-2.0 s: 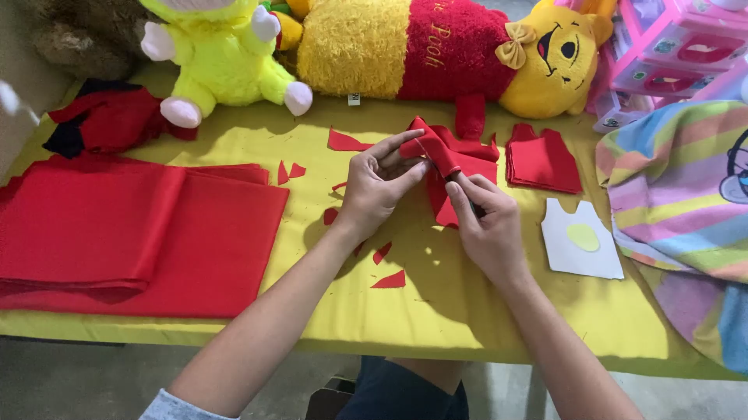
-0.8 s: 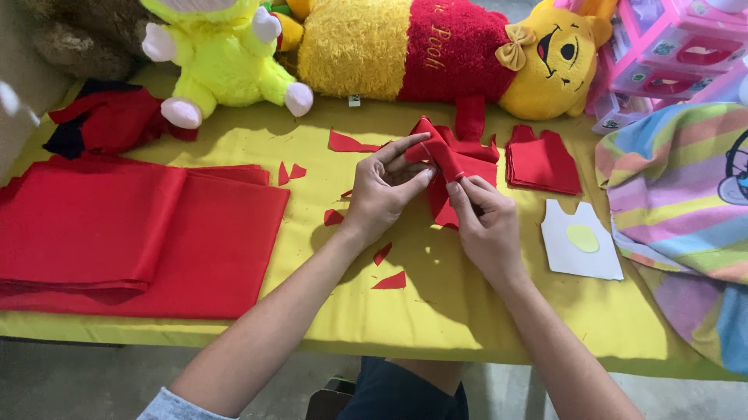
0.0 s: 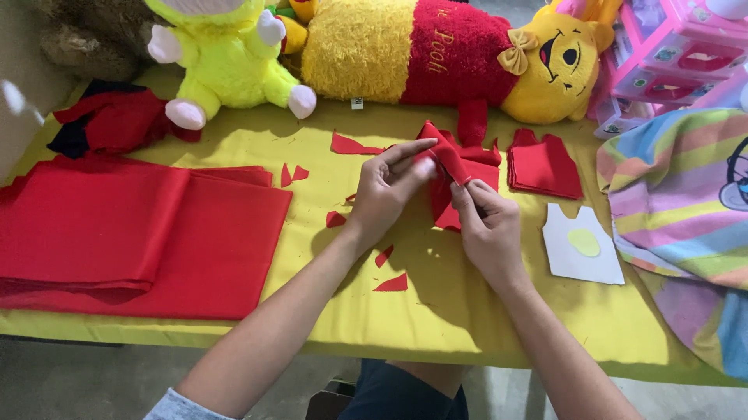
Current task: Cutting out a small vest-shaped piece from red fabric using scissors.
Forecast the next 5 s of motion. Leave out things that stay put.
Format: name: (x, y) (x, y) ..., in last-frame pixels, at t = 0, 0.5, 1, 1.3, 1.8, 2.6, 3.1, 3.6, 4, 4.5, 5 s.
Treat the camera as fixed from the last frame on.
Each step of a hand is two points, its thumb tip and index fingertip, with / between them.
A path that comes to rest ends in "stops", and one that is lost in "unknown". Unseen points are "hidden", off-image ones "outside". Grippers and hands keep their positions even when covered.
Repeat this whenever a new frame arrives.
red fabric piece with chalk outline: (452, 165) (449, 160) (447, 159) (451, 163) (443, 162) (441, 139) (443, 137) (446, 135) stops
small dark green thread snips: (453, 178) (452, 179) hidden hidden hidden (442, 168) stops
left hand: (431, 163)/(435, 137) (424, 160)/(413, 118) (428, 165)/(411, 115) (435, 175)/(427, 128) (434, 170)/(424, 124) (436, 151)/(424, 107) (432, 151)/(426, 105) stops
right hand: (456, 184)/(452, 215) (453, 188)/(445, 207) (456, 189)/(450, 215) (454, 190)/(452, 218) (450, 185)/(452, 211) (449, 159)/(451, 186) (449, 161)/(454, 188) (450, 162)/(454, 189) (450, 166)/(452, 189) (451, 167)/(466, 196) (451, 166)/(460, 194)

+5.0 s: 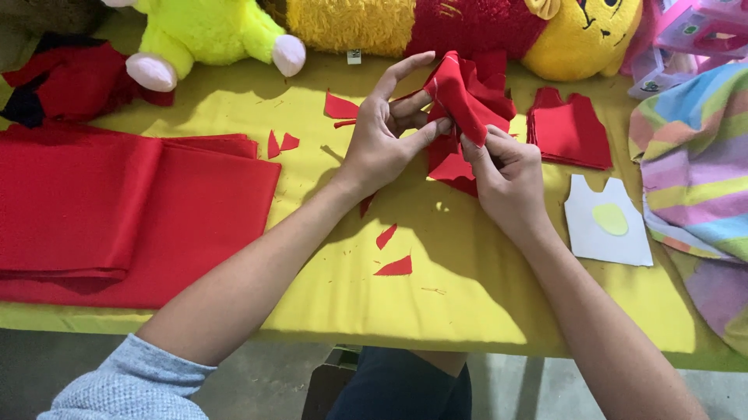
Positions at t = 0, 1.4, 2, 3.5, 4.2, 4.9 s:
red fabric piece with chalk outline: (464, 104) (467, 103) (467, 103) (452, 113) (452, 113) (442, 121)
small dark green thread snips: (460, 139) (461, 133) (461, 129) (509, 119) (512, 109) (484, 146)
left hand: (450, 122)/(434, 55) (456, 129)/(440, 59) (452, 125)/(439, 62) (433, 89)/(420, 75) (422, 89)/(424, 68) (399, 86)/(403, 82)
right hand: (465, 137)/(475, 171) (468, 132)/(474, 168) (470, 134)/(482, 170) (488, 126)/(499, 141) (489, 117)/(494, 135) (466, 144)/(469, 151)

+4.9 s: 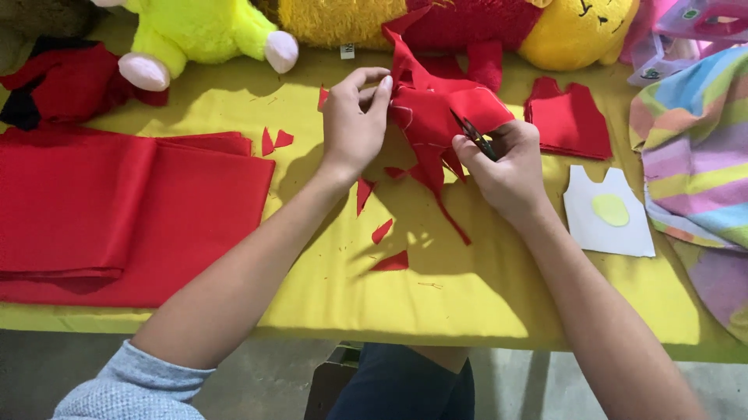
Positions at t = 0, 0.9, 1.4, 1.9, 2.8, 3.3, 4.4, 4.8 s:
red fabric piece with chalk outline: (435, 113) (450, 94) (442, 78) (443, 82) (442, 87) (442, 92) (445, 100) (447, 102)
small dark green thread snips: (477, 138) (504, 101) (465, 123) (462, 119) (459, 120) (457, 121) (454, 126) (451, 126)
left hand: (390, 79)/(394, 75) (453, 120)/(446, 72) (433, 107)/(425, 64) (435, 111)/(427, 68) (436, 115)/(432, 67) (436, 118)/(435, 69) (432, 123)/(439, 78) (432, 127)/(441, 81)
right hand: (458, 136)/(462, 143) (482, 107)/(493, 128) (459, 129)/(458, 137) (464, 122)/(471, 159) (462, 127)/(451, 124) (461, 129)/(458, 143) (458, 133)/(466, 155) (458, 132)/(468, 159)

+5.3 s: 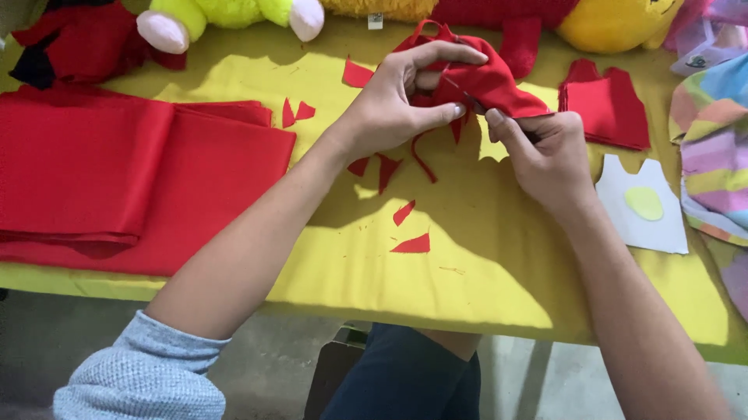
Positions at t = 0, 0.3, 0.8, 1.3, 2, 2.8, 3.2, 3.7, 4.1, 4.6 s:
red fabric piece with chalk outline: (482, 82) (483, 84) (483, 85) (481, 86) (484, 87) (489, 88) (482, 40) (524, 81) (518, 75) (497, 64)
small dark green thread snips: (480, 108) (479, 109) (478, 109) (477, 111) (477, 109) (480, 109) (528, 123) (622, 80) (601, 77) (524, 116)
left hand: (463, 109)/(484, 60) (463, 113)/(486, 64) (464, 118)/(490, 68) (467, 127)/(496, 74) (463, 127)/(498, 75) (462, 127)/(499, 73) (462, 67)/(475, 12) (498, 93)/(479, 69) (489, 108)/(484, 55) (456, 71)/(429, 28)
right hand: (492, 113)/(501, 149) (489, 113)/(502, 150) (489, 114)/(502, 153) (487, 114)/(491, 151) (483, 114)/(490, 152) (484, 113)/(493, 152) (541, 86)/(507, 115) (558, 73)/(575, 112) (546, 71)/(575, 113) (499, 109)/(506, 129)

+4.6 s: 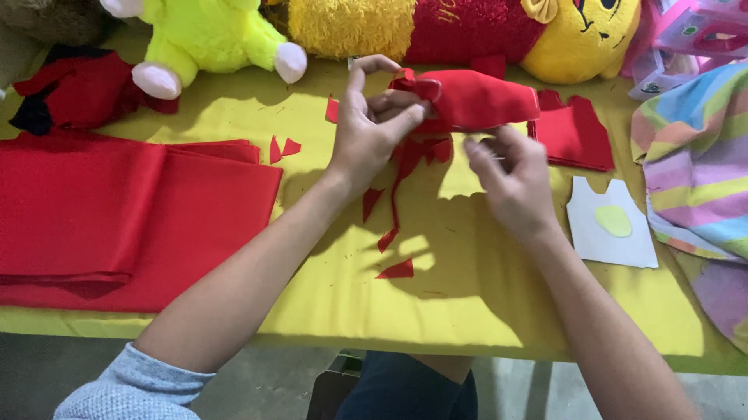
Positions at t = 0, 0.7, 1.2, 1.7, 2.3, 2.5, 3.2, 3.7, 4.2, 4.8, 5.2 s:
red fabric piece with chalk outline: (462, 103) (467, 112) (456, 89) (464, 109) (461, 103) (464, 98) (458, 85) (463, 93) stops
small dark green thread snips: (491, 147) (551, 108) (551, 109) (507, 124) (469, 117) (466, 118) (460, 133) stops
left hand: (425, 109)/(399, 74) (432, 98)/(422, 58) (434, 104)/(404, 41) (441, 120)/(437, 107) (441, 123)/(436, 103) (444, 120)/(435, 94) (433, 112)/(422, 75) (435, 117)/(428, 80) (421, 100)/(433, 86) (435, 111)/(434, 85) (434, 110)/(433, 85)
right hand: (467, 142)/(475, 159) (510, 107)/(539, 138) (509, 107)/(539, 140) (487, 119)/(471, 163) (469, 122)/(461, 145) (474, 127)/(457, 146) (478, 135)/(474, 173) (471, 139)/(475, 177) (472, 141)/(466, 170) (470, 141)/(455, 161) (469, 140)/(453, 146)

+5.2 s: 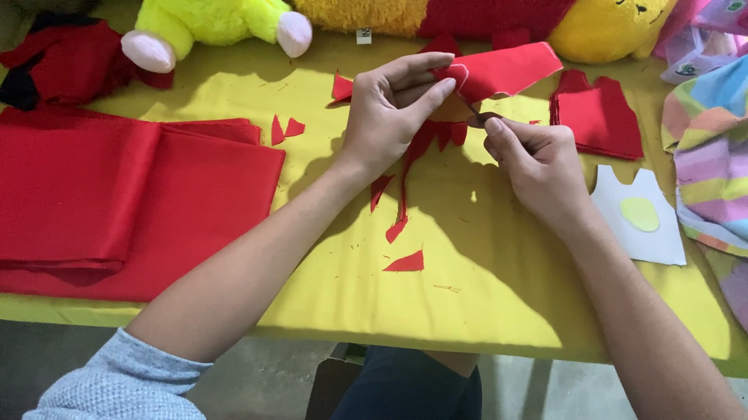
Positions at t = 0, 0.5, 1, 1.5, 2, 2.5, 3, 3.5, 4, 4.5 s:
red fabric piece with chalk outline: (489, 73) (489, 75) (480, 69) (483, 82) (484, 79) (484, 83) (482, 84) (483, 85) (483, 84) (482, 93)
right hand: (490, 122)/(471, 128) (488, 125)/(477, 149) (486, 126)/(501, 163) (486, 126)/(503, 164) (489, 123)/(485, 164) (491, 124)/(489, 164) (486, 124)/(518, 166) (487, 125)/(510, 166) (488, 123)/(510, 166) (487, 125)/(494, 167)

